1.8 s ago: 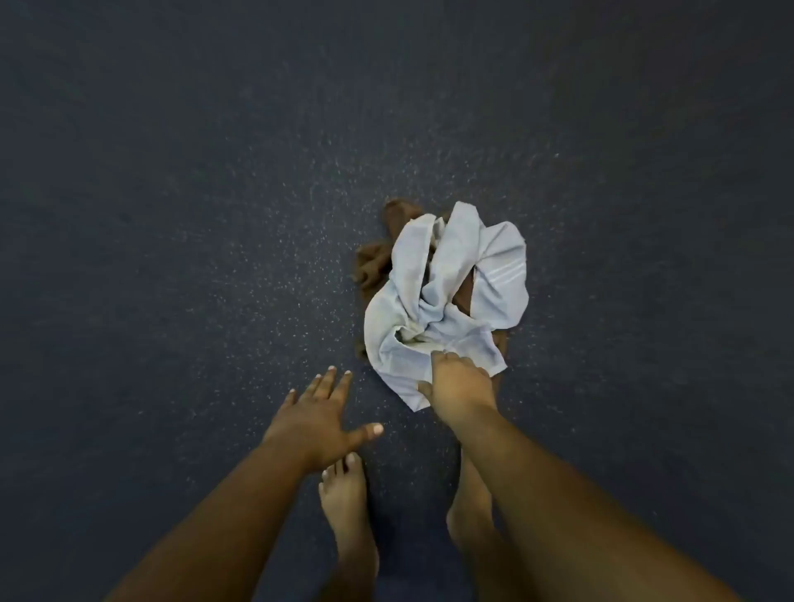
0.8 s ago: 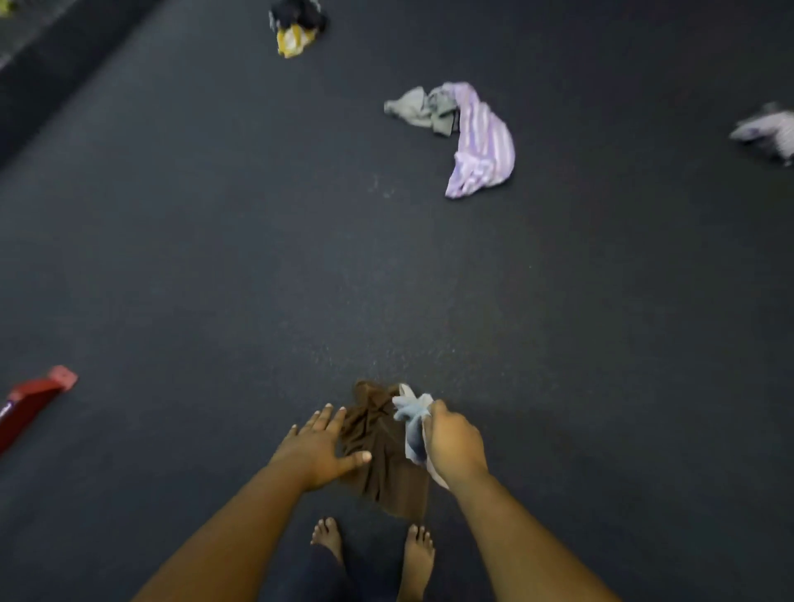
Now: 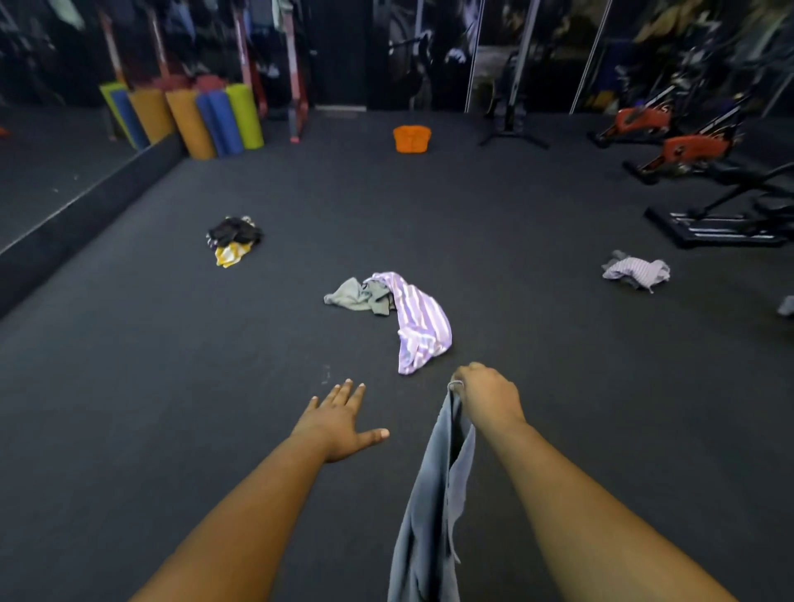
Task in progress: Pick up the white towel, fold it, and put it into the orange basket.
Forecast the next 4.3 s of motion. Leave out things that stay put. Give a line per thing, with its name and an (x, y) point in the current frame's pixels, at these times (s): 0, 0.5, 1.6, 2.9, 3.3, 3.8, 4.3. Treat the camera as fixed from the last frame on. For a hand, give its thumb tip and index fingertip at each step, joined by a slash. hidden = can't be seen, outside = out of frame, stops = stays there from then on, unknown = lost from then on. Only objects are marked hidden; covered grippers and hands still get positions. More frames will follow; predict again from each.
white towel: (432, 499) (431, 305) (450, 133) (434, 83) (425, 74) (421, 63) (425, 57)
left hand: (387, 429)/(362, 378) (417, 242)/(390, 219) (427, 103)/(413, 95) (419, 64)/(409, 60) (414, 56)/(405, 56) (409, 52)/(402, 48) (409, 52)/(402, 47)
right hand: (464, 383)/(458, 385) (452, 218)/(452, 220) (454, 96)/(454, 102) (435, 55)/(437, 58) (429, 51)/(429, 53) (426, 44)/(426, 47) (421, 42)/(422, 43)

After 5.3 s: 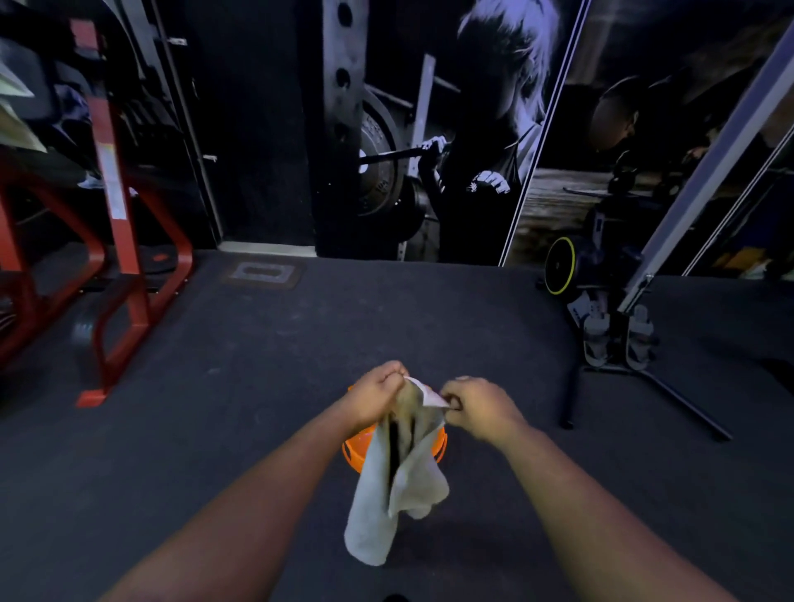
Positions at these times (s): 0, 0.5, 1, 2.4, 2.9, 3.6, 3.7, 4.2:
white towel: (397, 469) (388, 443) (396, 452) (416, 465) (403, 465) (396, 442) (393, 435) (391, 428)
left hand: (405, 382)/(409, 387) (385, 340)/(387, 344) (302, 350)/(308, 360) (389, 386)/(397, 388) (392, 383)/(399, 385) (364, 375)/(373, 372) (348, 368)/(355, 366) (365, 358)/(370, 349)
right hand: (445, 415)/(446, 405) (429, 440)/(456, 443) (494, 422)/(503, 431) (419, 392)/(416, 387) (405, 381)/(408, 382) (424, 408)/(450, 407) (439, 411)/(459, 404) (483, 365)/(494, 364)

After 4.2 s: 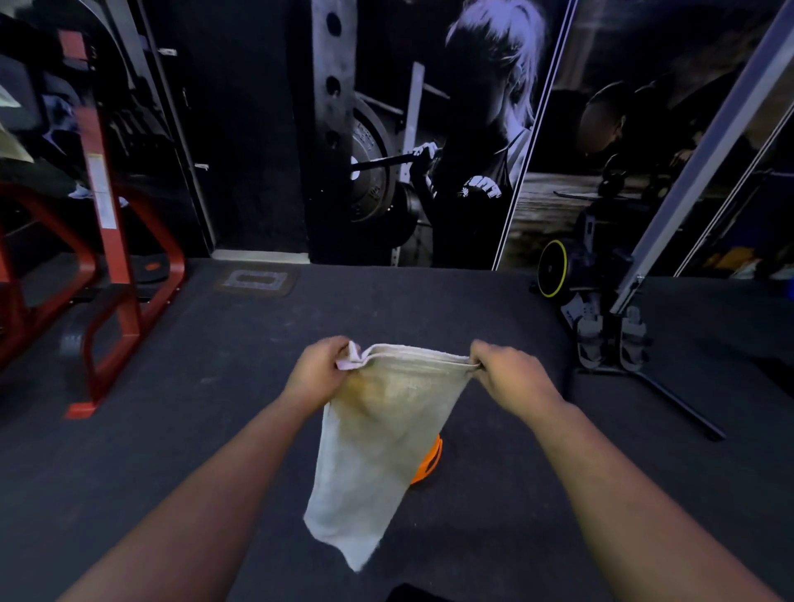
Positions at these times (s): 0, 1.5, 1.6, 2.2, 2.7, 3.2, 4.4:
white towel: (378, 434) (413, 427) (412, 440) (417, 430) (391, 417) (405, 439) (409, 423)
left hand: (352, 364)/(356, 355) (382, 392)/(389, 379) (382, 364)/(389, 356) (379, 368)/(383, 370) (357, 331)/(366, 337) (357, 338)/(360, 348) (374, 368)/(348, 329)
right hand: (470, 369)/(481, 368) (500, 316)/(477, 325) (469, 367)/(452, 374) (487, 325)/(480, 335) (458, 361)/(451, 364) (455, 363)/(446, 376) (469, 376)/(471, 370)

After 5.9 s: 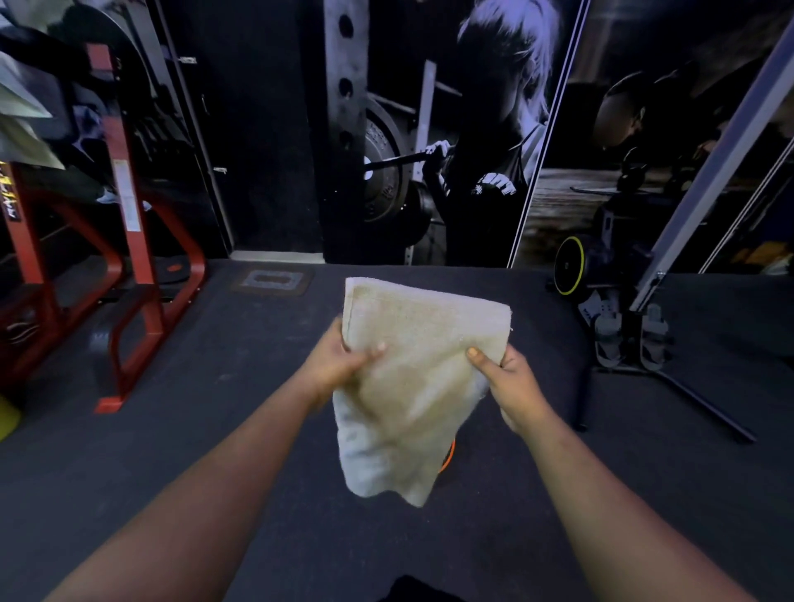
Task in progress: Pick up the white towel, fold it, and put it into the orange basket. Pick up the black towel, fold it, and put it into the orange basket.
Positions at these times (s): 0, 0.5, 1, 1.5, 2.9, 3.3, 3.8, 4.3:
white towel: (412, 382) (439, 443) (447, 435) (413, 427) (399, 448) (399, 450) (396, 425) (396, 425)
left hand: (383, 343)/(373, 324) (407, 392)/(396, 393) (416, 433)/(401, 376) (370, 417)/(372, 408) (389, 471)/(386, 451) (392, 468)/(387, 446) (392, 429)/(376, 423) (360, 394)/(327, 400)
right hand: (469, 354)/(467, 342) (488, 399)/(487, 397) (485, 436)/(485, 400) (443, 414)/(443, 409) (407, 463)/(408, 453) (403, 469)/(412, 449) (400, 433)/(413, 424) (370, 389)/(369, 374)

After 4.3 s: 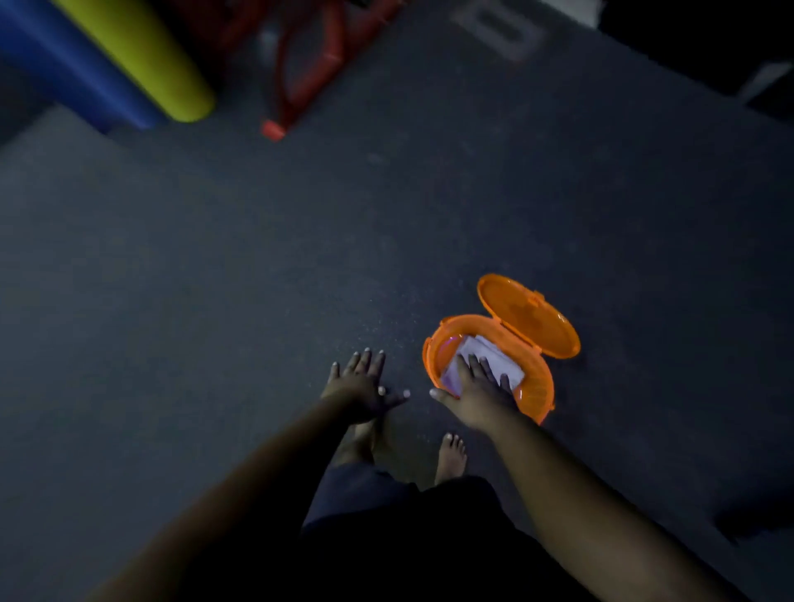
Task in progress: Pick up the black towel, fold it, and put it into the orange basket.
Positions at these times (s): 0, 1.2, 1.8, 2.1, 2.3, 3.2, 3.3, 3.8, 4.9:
left hand: (406, 393)/(373, 350) outside outside outside outside outside outside outside outside
right hand: (428, 388)/(456, 349) outside outside outside outside outside outside outside outside

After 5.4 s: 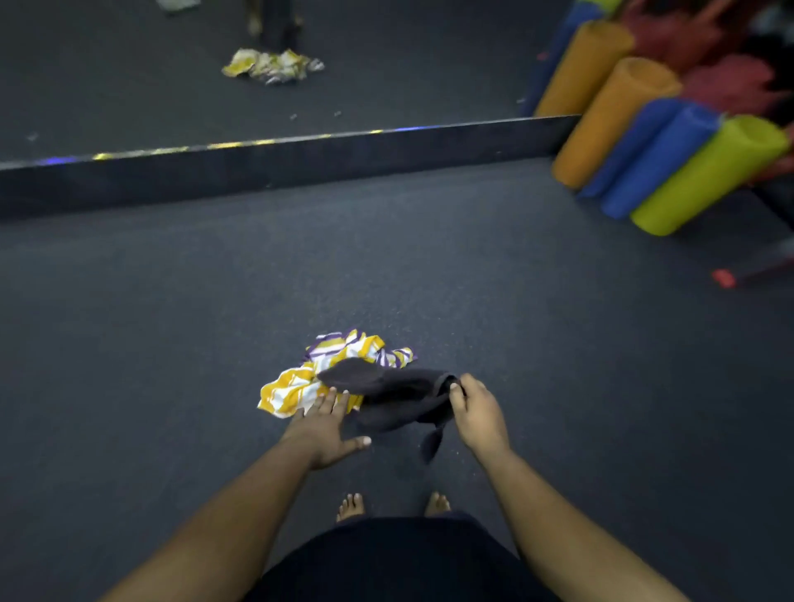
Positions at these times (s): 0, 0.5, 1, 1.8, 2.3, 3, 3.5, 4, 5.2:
black towel: (395, 395) (612, 563) outside outside outside outside outside outside outside
left hand: (378, 437)/(349, 387) (653, 600)/(589, 474) outside outside outside outside outside outside outside
right hand: (460, 391)/(467, 404) (755, 600)/outside outside outside outside outside outside outside outside

